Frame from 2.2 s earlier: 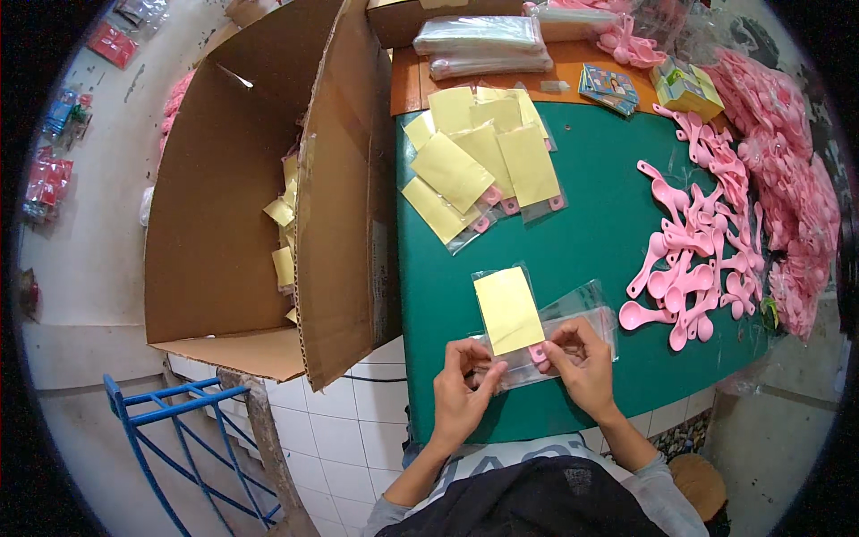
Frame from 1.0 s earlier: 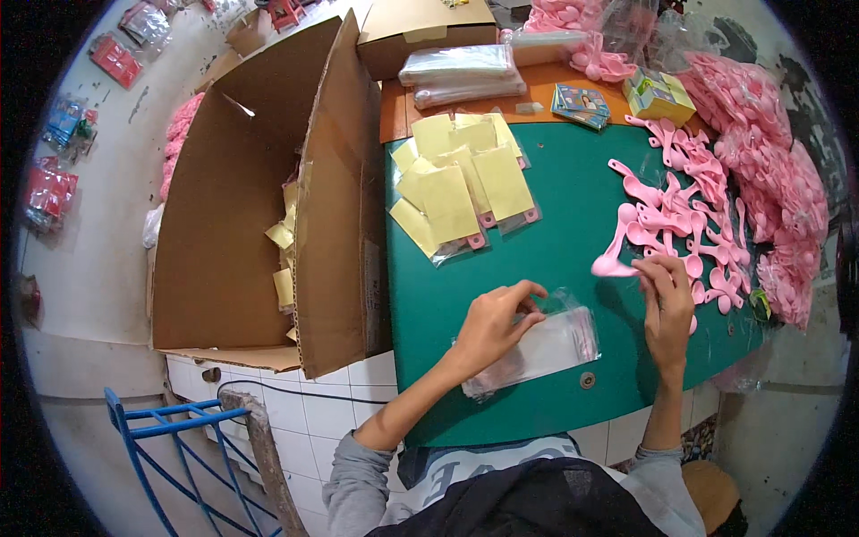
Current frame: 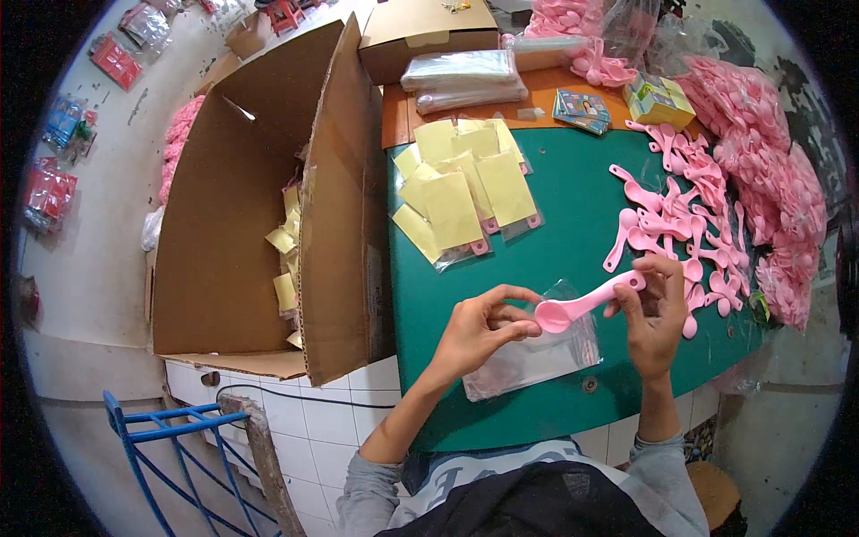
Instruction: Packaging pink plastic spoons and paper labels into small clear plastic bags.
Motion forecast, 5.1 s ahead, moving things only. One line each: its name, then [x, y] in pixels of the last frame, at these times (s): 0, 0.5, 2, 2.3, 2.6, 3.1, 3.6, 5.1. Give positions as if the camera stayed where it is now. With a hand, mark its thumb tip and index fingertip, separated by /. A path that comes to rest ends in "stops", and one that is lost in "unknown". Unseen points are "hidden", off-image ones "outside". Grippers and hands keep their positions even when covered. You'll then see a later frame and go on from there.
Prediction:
pink plastic spoon: [587, 302] [562, 296] [503, 323] [518, 338] [520, 335] [526, 314] hidden [514, 352]
small clear plastic bag: [544, 311] [532, 318] [514, 302] [526, 316] [538, 318] [532, 292] [497, 305] [495, 332]
printed paper label with yellow back: hidden hidden [559, 281] [543, 304] [536, 307] [526, 283] [494, 291] [490, 315]
left hand: [534, 324]/[532, 297] [538, 304]/[545, 279] [498, 284]/[514, 292] [531, 308]/[536, 287] [528, 310]/[518, 249] [500, 317]/[481, 244] [471, 370]/[468, 326] [472, 375]/[491, 369]
right hand: [612, 284]/[629, 259] [582, 271]/[607, 250] [591, 272]/[585, 251] [562, 306]/[562, 284] [545, 309]/[539, 292] [556, 285]/[565, 278] [518, 382]/[508, 356] [607, 338]/[618, 291]

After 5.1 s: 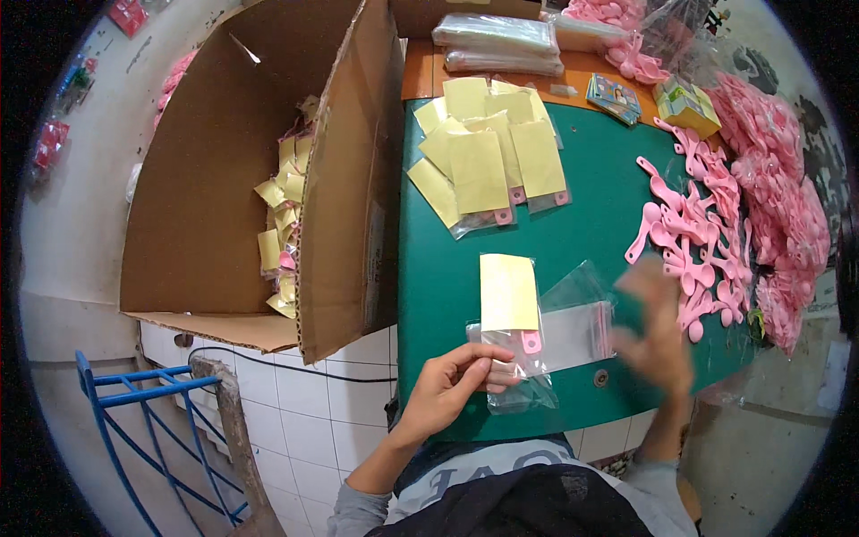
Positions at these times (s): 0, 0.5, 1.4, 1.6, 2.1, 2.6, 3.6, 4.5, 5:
pink plastic spoon: [530, 336] [538, 365] [532, 367] [545, 354] [538, 192] [538, 192] [538, 192] hidden hidden
small clear plastic bag: [511, 311] [518, 332] [512, 326] [522, 310] [520, 153] stops
printed paper label with yellow back: [509, 291] [517, 318] [510, 320] [521, 301] [519, 148] stops
pink plastic spoon: [644, 230] [644, 230] [644, 230] [644, 230] [648, 233] [626, 266] [569, 306] [531, 324] [550, 303]
small clear plastic bag: [573, 291] [573, 291] [573, 291] [573, 291] [584, 291] [569, 287] [563, 298] [549, 287] [559, 292]
printed paper label with yellow back: hidden hidden hidden hidden hidden hidden hidden [606, 141] [634, 253]
left hand: [485, 358]/[506, 352] [497, 387]/[497, 372] [496, 373]/[490, 347] [503, 355]/[505, 307] [573, 301]/[574, 261] [575, 290]/[575, 287] [571, 267]/[580, 268] [525, 254]/[536, 253] [548, 246]/[552, 246]
right hand: [628, 332]/[646, 284] [548, 386]/[553, 375] [546, 361]/[548, 341] [560, 347]/[559, 314] [644, 252]/[638, 235] [666, 241]/[662, 229] [624, 286]/[616, 264] [645, 133]/[641, 116] [670, 248]/[671, 227]

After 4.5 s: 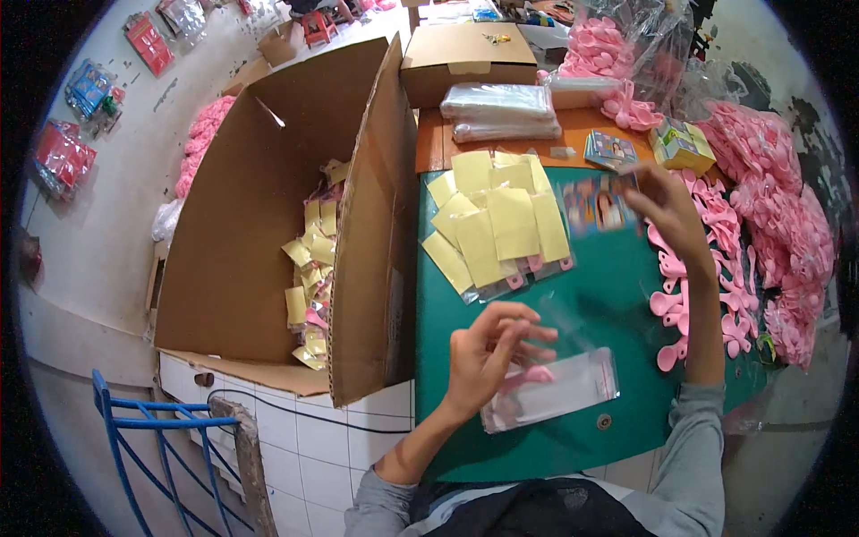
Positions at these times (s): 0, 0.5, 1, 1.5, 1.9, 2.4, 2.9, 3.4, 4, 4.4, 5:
pink plastic spoon: [526, 377] [545, 359] [550, 356] [547, 373] [543, 382] [543, 368] [546, 368] [565, 348] [565, 333] [572, 337] [557, 361]
small clear plastic bag: [540, 346] [551, 350] [557, 348] [561, 360] [553, 370] [557, 356] [564, 356] [577, 328] [574, 315] [576, 321] [543, 340]
printed paper label with yellow back: [597, 205] [614, 311] [609, 323] [580, 352] [603, 349] [582, 347] [572, 352] [574, 318] [568, 307] [565, 313] [544, 321]
left hand: [520, 319]/[531, 317] [541, 310]/[546, 309] [549, 310]/[552, 307] [565, 335]/[571, 308] [569, 342]/[568, 329] [564, 328]/[557, 322] [562, 334]/[548, 315] [537, 339]/[532, 291] [532, 329]/[528, 286] [533, 334]/[530, 292] [510, 413]/[499, 367]
right hand: [632, 193]/[628, 177] [648, 302]/[646, 284] [644, 305]/[643, 291] [594, 344]/[599, 329] [623, 342]/[630, 321] [601, 345]/[611, 323] [589, 342]/[591, 329] [605, 313]/[607, 304] [598, 304]/[606, 296] [597, 311]/[605, 305] [543, 422]/[543, 398]

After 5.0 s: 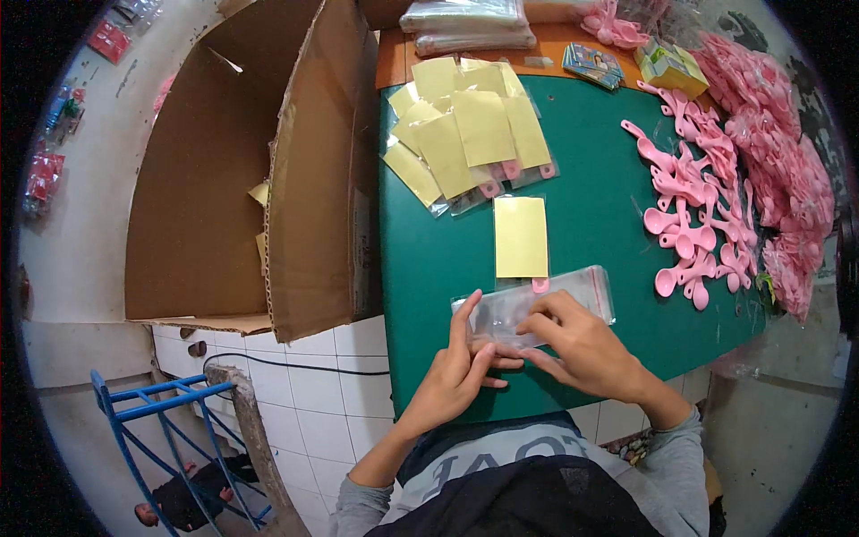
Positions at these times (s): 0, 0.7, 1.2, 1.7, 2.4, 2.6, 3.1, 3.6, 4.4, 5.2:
pink plastic spoon: [540, 282] [541, 285] [541, 286] [536, 295] [534, 318] [536, 313] [540, 327] [542, 350] [535, 356] [511, 233]
small clear plastic bag: [521, 258] [521, 258] [522, 258] [519, 263] [521, 285] [519, 283] [522, 286] [518, 297] [511, 301] [508, 187]
printed paper label with yellow back: [521, 238] [521, 240] [522, 241] [520, 247] [519, 268] [518, 263] [522, 272] [518, 292] [511, 296] [509, 182]
left hand: [491, 344]/[476, 292] [493, 344]/[469, 295] [489, 339]/[473, 293] [489, 336]/[474, 292] [502, 334]/[495, 275] [499, 330]/[509, 298] [491, 351]/[509, 331] [508, 361]/[504, 349] [497, 352]/[492, 326] [562, 289]/[562, 269]
right hand: [528, 353]/[527, 325] [511, 353]/[515, 336] [519, 349]/[523, 336] [516, 362]/[517, 344] [534, 394]/[537, 378] [682, 301]/[677, 288] [545, 347]/[550, 326] [546, 349]/[552, 340] [538, 341]/[544, 311] [672, 240]/[666, 220]

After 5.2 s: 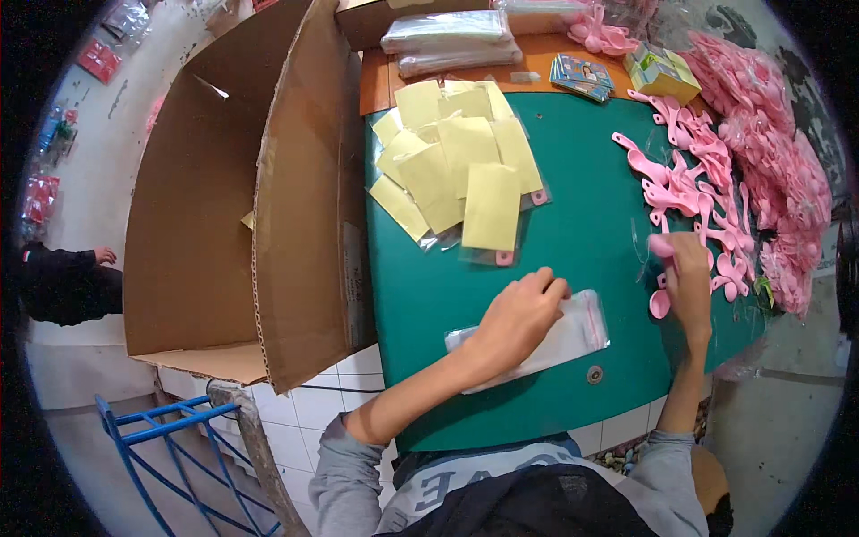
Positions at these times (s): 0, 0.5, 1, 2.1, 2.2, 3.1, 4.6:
pink plastic spoon: [667, 247] [619, 304] [624, 283] [521, 333] [502, 335] [508, 320] [502, 340]
small clear plastic bag: [544, 336] [545, 319] [548, 312] [531, 315] [511, 318] [536, 288] [526, 326]
printed paper label with yellow back: hidden hidden hidden [589, 76] [573, 80] [620, 232] [559, 319]
printed paper label with yellow back: hidden hidden hidden hidden [573, 81] [595, 253] [595, 253]
left hand: [557, 310]/[557, 291] [550, 297]/[544, 285] [554, 301]/[547, 275] [514, 269]/[544, 274] [492, 268]/[526, 271] [527, 259]/[548, 266] [553, 299]/[556, 275]
right hand: [669, 253]/[662, 234] [639, 309]/[636, 277] [658, 272]/[677, 249] [596, 66]/[600, 76] [586, 65]/[598, 74] [650, 217]/[642, 209] [581, 307]/[585, 292]

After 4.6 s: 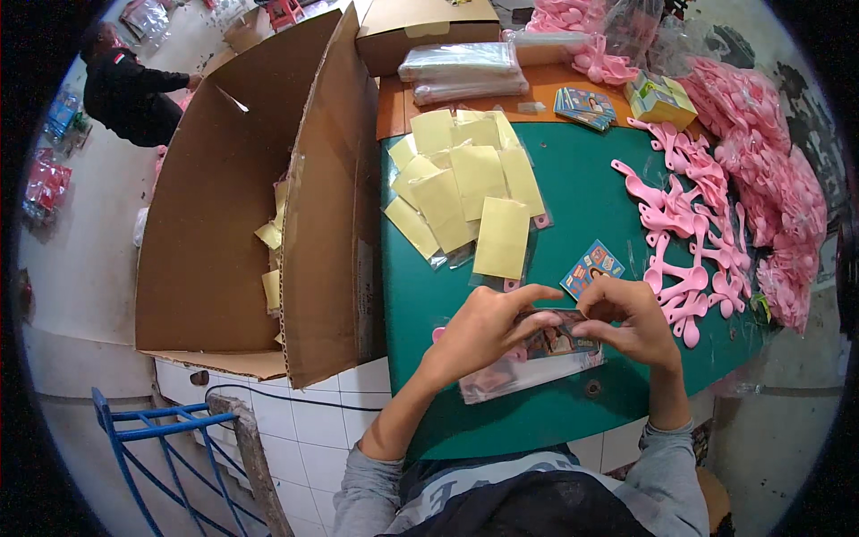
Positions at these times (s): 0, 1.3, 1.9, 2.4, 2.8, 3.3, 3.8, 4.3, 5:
pink plastic spoon: [503, 352] [543, 334] [538, 359] [533, 378] [536, 379] [528, 379] [537, 394] [536, 401] [537, 390]
small clear plastic bag: [526, 341] [549, 319] [512, 344] [512, 352] [513, 353] [512, 352] [515, 364] [511, 362] [511, 346]
printed paper label with yellow back: [557, 334] [546, 311] [512, 327] [510, 337] [512, 338] [510, 334] [514, 351] [511, 357] [511, 340]
left hand: [552, 316]/[555, 294] [523, 329]/[518, 269] [490, 401]/[483, 357] [476, 409]/[477, 371] [480, 408]/[485, 370] [493, 403]/[508, 381] [484, 424]/[495, 402] [499, 410]/[491, 408] [493, 394]/[491, 350]
right hand: [578, 323]/[582, 309] [578, 313]/[588, 303] [521, 424]/[524, 401] [512, 430]/[513, 420] [512, 435]/[511, 427] [701, 266]/[709, 247] [541, 408]/[546, 399] [539, 395]/[542, 393] [541, 377]/[545, 340]

